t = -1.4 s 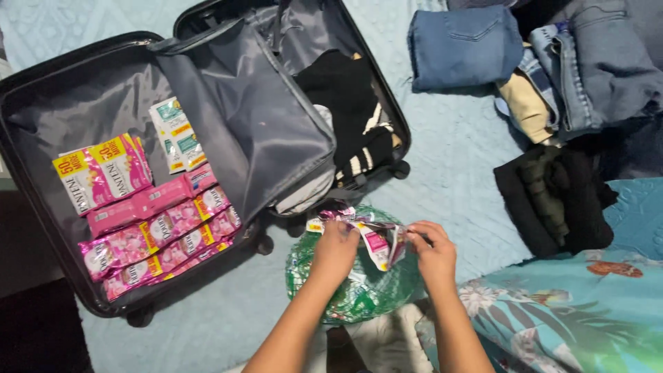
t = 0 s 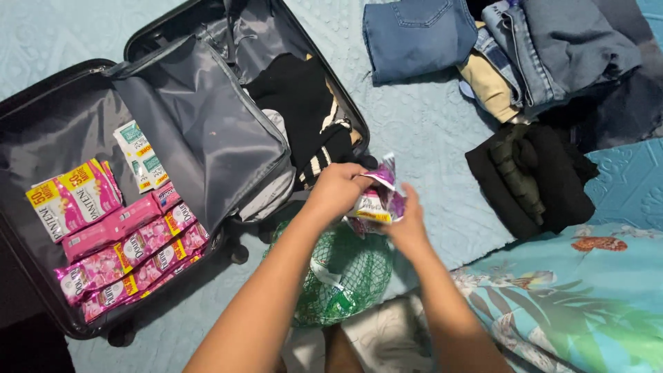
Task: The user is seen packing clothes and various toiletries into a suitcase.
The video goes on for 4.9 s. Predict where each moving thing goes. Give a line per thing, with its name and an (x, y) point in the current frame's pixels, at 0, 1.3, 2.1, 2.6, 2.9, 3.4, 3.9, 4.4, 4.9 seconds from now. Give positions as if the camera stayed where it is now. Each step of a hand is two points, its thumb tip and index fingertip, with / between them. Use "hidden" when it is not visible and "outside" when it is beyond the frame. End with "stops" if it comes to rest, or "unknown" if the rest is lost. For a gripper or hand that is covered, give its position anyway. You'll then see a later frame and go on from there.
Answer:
pink and white Cream Silk sachet strip: (377, 199) (360, 193) (355, 228) (391, 244) (329, 273) (138, 289) (81, 283) (3, 329) (52, 254)
left hand: (368, 181)/(369, 179) (353, 215)/(359, 204) (340, 228)/(344, 212) (385, 217)/(344, 94) (288, 188)/(249, 128) (111, 214)/(242, 239) outside/(34, 199) outside/(11, 235) (77, 298)/(27, 226)
right hand: (375, 225)/(406, 187) (371, 203)/(369, 210) (372, 265)/(378, 258) (465, 263)/(496, 161) unknown

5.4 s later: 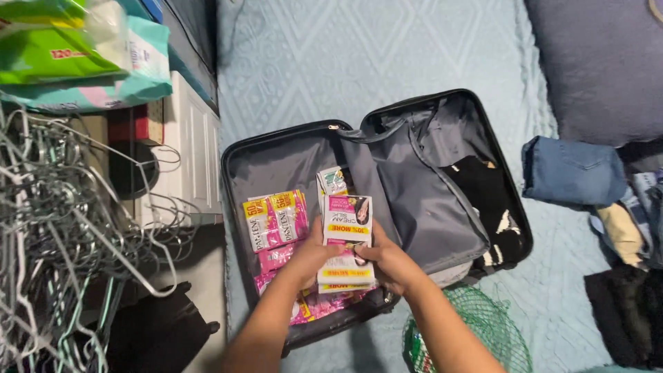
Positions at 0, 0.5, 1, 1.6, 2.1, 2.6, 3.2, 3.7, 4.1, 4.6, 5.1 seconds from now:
pink and white Cream Silk sachet strip: (347, 243) (316, 170) (320, 199) (328, 209) stops
green and white Ariel sachet strip: hidden hidden hidden hidden (473, 354) (487, 348) (565, 364) outside outside outside hidden
green mesh basket: (471, 334) (471, 334) (471, 334) (471, 334) (461, 337) (455, 339) (462, 358) stops
left hand: (345, 249)/(333, 216) (317, 187)/(297, 161) (314, 216)/(292, 194) (397, 276)/(394, 245) (462, 362)/(455, 353) outside/(440, 371) (475, 364)/(456, 306) outside/(555, 364) outside outside outside
right hand: (355, 249)/(355, 217) (358, 238)/(353, 239) (393, 261)/(386, 260) (488, 306)/(481, 300) (461, 369)/(470, 366) (481, 323)/(474, 321) (564, 355)/(544, 340) outside outside outside outside

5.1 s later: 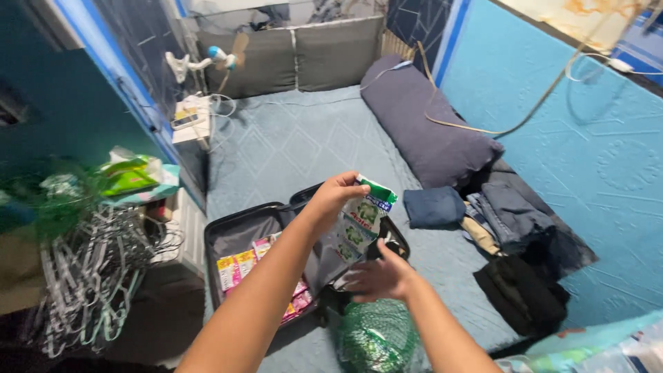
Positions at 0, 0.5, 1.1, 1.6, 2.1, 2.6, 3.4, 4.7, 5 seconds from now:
green and white Ariel sachet strip: (363, 218) (295, 232) (261, 225) (243, 219) (227, 251) (235, 225) (224, 226) stops
green and white Ariel sachet strip: hidden hidden hidden hidden hidden hidden (341, 309) (387, 252) (409, 240)
left hand: (367, 188)/(368, 188) (275, 245)/(286, 241) (280, 260)/(258, 213) (273, 253)/(255, 228) (232, 252)/(220, 251) (242, 232)/(242, 212) (285, 247)/(285, 229) (367, 290)/(369, 284) (372, 280)/(375, 273)
right hand: (379, 240)/(349, 271) (345, 203)/(324, 210) (281, 228)/(279, 232) (272, 216)/(268, 220) (284, 240)/(277, 246) (294, 248)/(287, 253) (358, 276)/(355, 278) (412, 244)/(416, 241) (452, 232)/(451, 226)

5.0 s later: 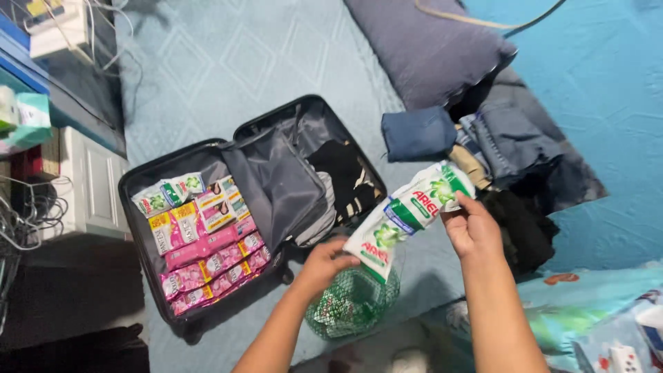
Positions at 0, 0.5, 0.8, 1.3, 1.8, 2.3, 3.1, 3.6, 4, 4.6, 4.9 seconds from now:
green and white Ariel sachet strip: (406, 216) (352, 214) (299, 239) (271, 246) (216, 221) (215, 191) (194, 176) stops
green and white Ariel sachet strip: (342, 311) (342, 311) (342, 311) (342, 311) (342, 311) (342, 311) (342, 311) (342, 311) (362, 299) (354, 270) (333, 250)
green mesh basket: (350, 295) (350, 295) (350, 295) (350, 295) (350, 295) (350, 295) (350, 295) (350, 295) (361, 277) (354, 286) (366, 281)
left hand: (358, 263)/(361, 253) (332, 168)/(349, 167) (279, 212)/(287, 208) (216, 270)/(226, 269) (224, 233)/(212, 211) (219, 204)/(217, 191) (237, 189)/(232, 173) (286, 252)/(283, 228) (346, 281)/(352, 270) (338, 324)/(333, 298) (337, 285)/(308, 256)
right hand: (460, 194)/(458, 184) (387, 228)/(363, 255) (349, 203)/(299, 221) (287, 215)/(281, 211) (224, 242)/(228, 224) (240, 187)/(242, 184) (310, 216)/(307, 214) (374, 275)/(371, 273) (369, 298)/(372, 292) (364, 265)/(361, 265) (358, 247)/(354, 244)

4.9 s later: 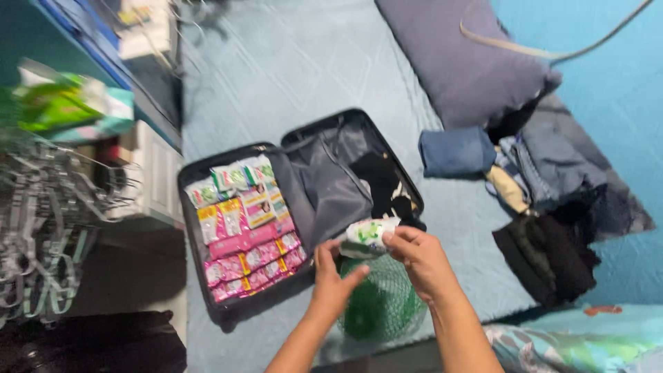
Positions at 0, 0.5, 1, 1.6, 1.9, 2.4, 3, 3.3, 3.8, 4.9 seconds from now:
green and white Ariel sachet strip: (368, 237) (289, 244) (244, 209) (242, 194) (229, 187) (226, 173) stops
folded black garment: (518, 264) (518, 264) (518, 264) (518, 264) (518, 264) (518, 264) (518, 264) (518, 264) (518, 264) (486, 266)
folded olive green garment: (537, 254) (537, 254) (537, 254) (537, 254) (537, 254) (537, 254) (537, 254) (537, 254) (537, 254) (502, 254)
left hand: (366, 271)/(342, 244) (285, 223)/(289, 215) (223, 230)/(235, 227) (223, 207)/(242, 201) (206, 193)/(198, 190) (234, 196)/(228, 171) (256, 220)/(243, 199) (304, 238)/(294, 223) (367, 234)/(350, 217) (472, 273)/(462, 250)
right hand: (389, 238)/(384, 237) (306, 237)/(316, 208) (252, 189)/(251, 188) (257, 179)/(243, 186) (260, 175)/(259, 178) (245, 198)/(238, 178) (282, 214)/(282, 195) (326, 201)/(324, 190) (437, 243)/(437, 236) (541, 264)/(534, 271)

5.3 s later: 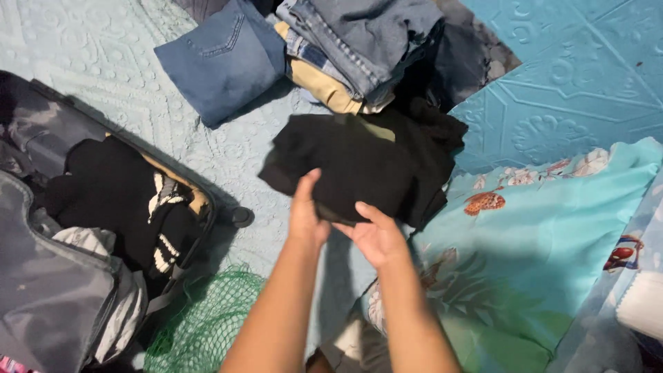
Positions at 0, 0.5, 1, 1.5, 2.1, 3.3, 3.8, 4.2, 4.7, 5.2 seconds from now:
folded black garment: (337, 166) (294, 226) (150, 345) outside outside outside outside outside outside outside
folded olive green garment: (371, 128) (286, 168) (54, 306) outside outside outside outside stops
folded black shorts: (427, 161) (400, 158) (232, 238) outside outside outside stops
left hand: (321, 172)/(329, 167) (246, 236)/(265, 220) outside/(88, 335) outside outside outside outside outside outside (78, 304)/(41, 277)
right hand: (362, 205)/(351, 188) (419, 183)/(418, 178) (294, 285)/(283, 229) outside (116, 358)/(121, 329) outside outside outside outside (258, 234)/(255, 227)

